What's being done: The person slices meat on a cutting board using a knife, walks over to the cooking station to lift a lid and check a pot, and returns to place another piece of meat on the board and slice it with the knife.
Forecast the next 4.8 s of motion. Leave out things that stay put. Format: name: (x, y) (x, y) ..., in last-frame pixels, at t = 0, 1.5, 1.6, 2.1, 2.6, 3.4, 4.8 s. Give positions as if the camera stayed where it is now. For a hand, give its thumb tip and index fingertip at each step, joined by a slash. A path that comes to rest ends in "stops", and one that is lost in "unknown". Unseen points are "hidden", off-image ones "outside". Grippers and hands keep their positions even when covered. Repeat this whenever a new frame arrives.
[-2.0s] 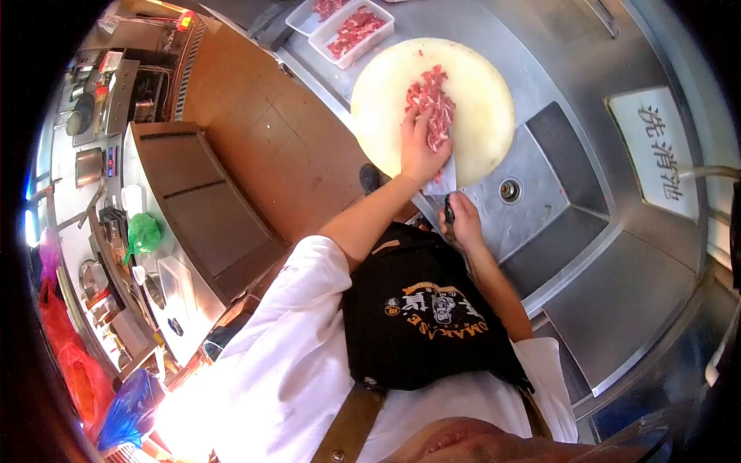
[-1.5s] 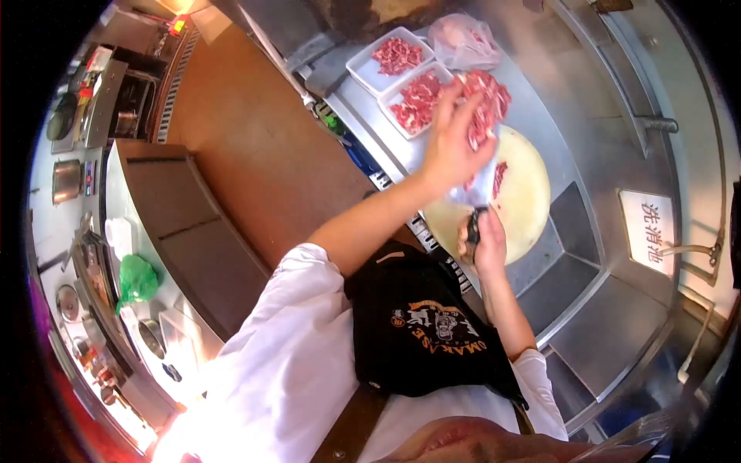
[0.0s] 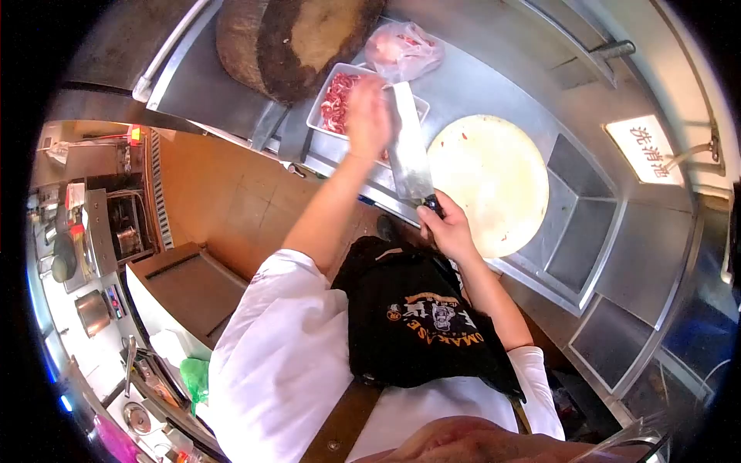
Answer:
cleaver with black handle: (410, 148) (487, 209) (488, 209) (486, 207) (490, 208) (519, 205) (518, 208)
chunk of raw marbled meat: hidden (415, 43) (416, 40) (419, 34) (418, 29) (469, 168) (472, 186)
left hand: (379, 95)/(383, 84) (418, 46)/(400, 44) (420, 41)/(413, 45) (415, 35)/(400, 34) (407, 24)/(400, 7) (462, 188)/(465, 162) (477, 185)/(460, 153)
right hand: (419, 209)/(417, 194) (472, 246)/(469, 249) (472, 246)/(469, 249) (472, 247)/(471, 246) (478, 245)/(477, 240) (516, 243)/(513, 236) (519, 255)/(522, 237)

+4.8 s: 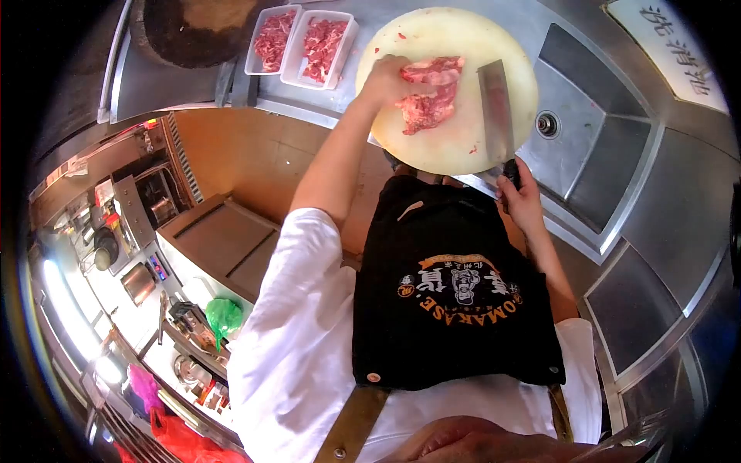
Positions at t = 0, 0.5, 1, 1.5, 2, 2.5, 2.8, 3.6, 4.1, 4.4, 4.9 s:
cleaver with black handle: (497, 116) (493, 113) (484, 120) (486, 127) (481, 129) (500, 123) (485, 108) (471, 128) (474, 122) (452, 78) (471, 128)
chunk of raw marbled meat: (430, 93) (437, 117) (439, 96) (437, 96) (400, 88) (435, 94) (435, 99) (432, 101) (432, 101) (437, 103) (434, 111)
left hand: (431, 90)/(411, 58) (424, 115)/(424, 95) (443, 112)/(440, 88) (446, 92)/(433, 75) (450, 86)/(438, 79) (433, 118)/(446, 104) (433, 119)/(431, 80) (443, 117)/(449, 106) (444, 117)/(452, 104) (443, 118)/(450, 107) (442, 130)/(454, 115)
right hand: (500, 177)/(507, 154) (491, 174)/(500, 152) (498, 186)/(498, 170) (505, 175)/(499, 164) (496, 181)/(497, 169) (515, 183)/(518, 166) (505, 161)/(508, 138) (502, 183)/(501, 161) (506, 168)/(502, 149) (474, 108)/(469, 93) (510, 179)/(507, 158)

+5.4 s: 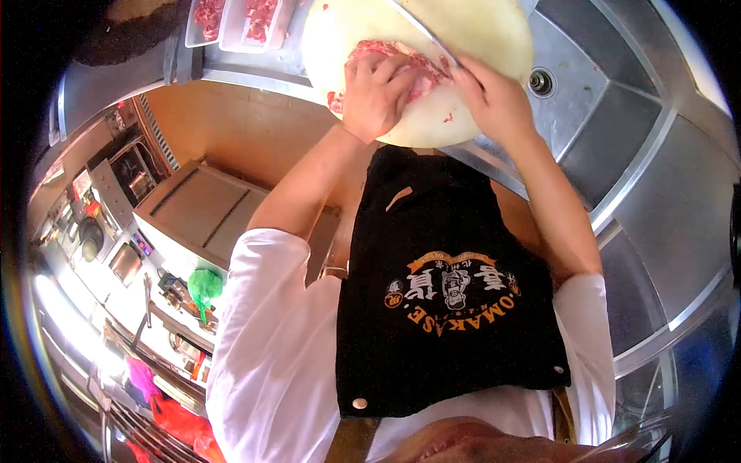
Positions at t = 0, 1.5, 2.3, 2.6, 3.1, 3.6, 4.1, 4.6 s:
cleaver with black handle: (425, 30) (407, 23) (430, 90) (393, 27) (408, 73) (376, 31) (476, 41) (540, 68)
chunk of raw marbled meat: (397, 67) (395, 69) (394, 69) (387, 71) (388, 72) (377, 63) (395, 66) (405, 71)
right hand: (455, 72)/(447, 53) (428, 62)/(425, 47) (474, 154)/(473, 128) (421, 54)/(419, 38) (455, 132)/(452, 111) (421, 74)/(423, 59) (513, 88)/(492, 97) (564, 104)/(546, 124)

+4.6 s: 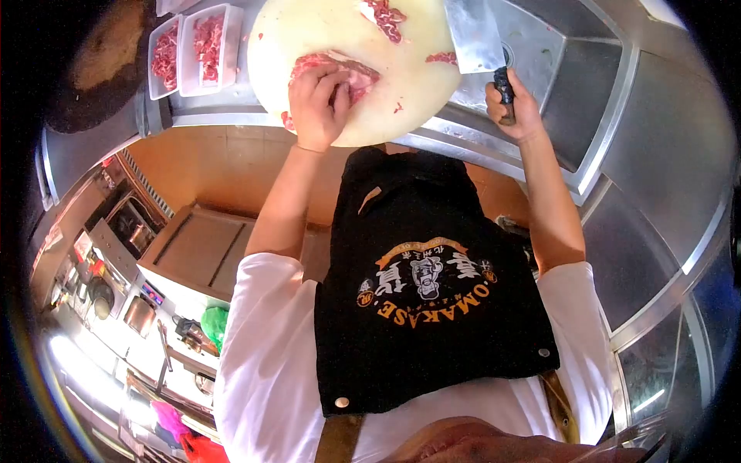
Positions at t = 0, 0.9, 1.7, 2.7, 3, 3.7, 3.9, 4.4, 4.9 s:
cleaver with black handle: (477, 37) (480, 18) (492, 34) (351, 83) (362, 84) (339, 80) (324, 71) (328, 22) (365, 55)
chunk of raw marbled meat: (340, 76) (344, 75) (339, 91) (329, 80) (328, 79) (325, 83) (328, 81) (323, 77) (329, 75)
left hand: (344, 85)/(345, 76) (349, 78)/(346, 72) (319, 25)/(316, 11) (337, 92)/(340, 78) stops
right hand: (512, 66)/(498, 91) (513, 28)/(504, 37) (516, 94)/(506, 84) (407, 130)/(403, 109) (410, 131)/(406, 109) (402, 128)/(394, 106) (387, 117)/(380, 94) (345, 41)/(342, 30) (407, 97)/(407, 81)

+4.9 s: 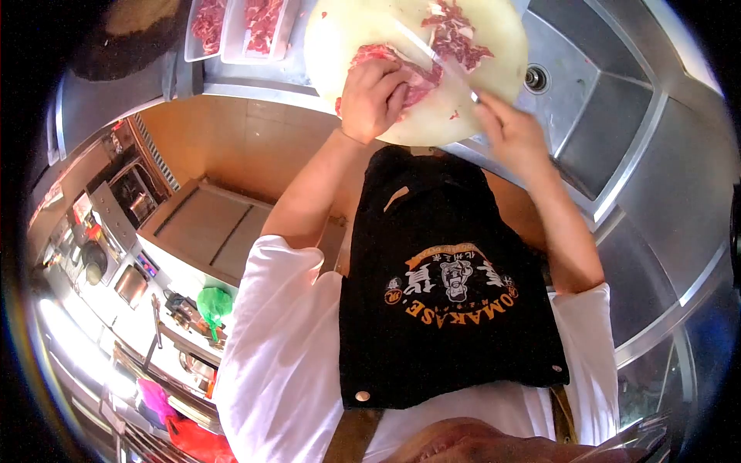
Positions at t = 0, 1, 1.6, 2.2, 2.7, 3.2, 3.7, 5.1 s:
cleaver with black handle: (440, 60) (394, 67) (422, 85) (423, 89) (404, 71) (415, 87) (411, 77) (414, 84)
right hand: (476, 111)/(474, 94) (448, 121)/(443, 100) (467, 139)/(462, 116) (473, 148)/(469, 128) (452, 120)/(450, 103) (468, 145)/(462, 123) (458, 129)/(454, 107) (458, 133)/(454, 111)

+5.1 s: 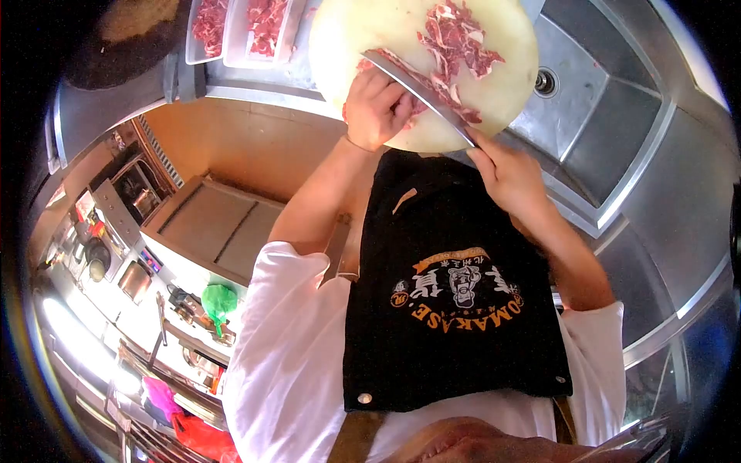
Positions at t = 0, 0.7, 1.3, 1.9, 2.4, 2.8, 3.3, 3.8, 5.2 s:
cleaver with black handle: (424, 94) (438, 5) (418, 97) (407, 84) (363, 37) (423, 101) (400, 80) (378, 39) (373, 30)
right hand: (468, 146)/(464, 123) (465, 41)/(458, 27) (473, 159)/(471, 134) (460, 140)/(457, 118) (405, 64)/(405, 51) (475, 161)/(474, 138) (450, 130)/(446, 109) (407, 57)/(410, 50) (406, 54)/(404, 46)

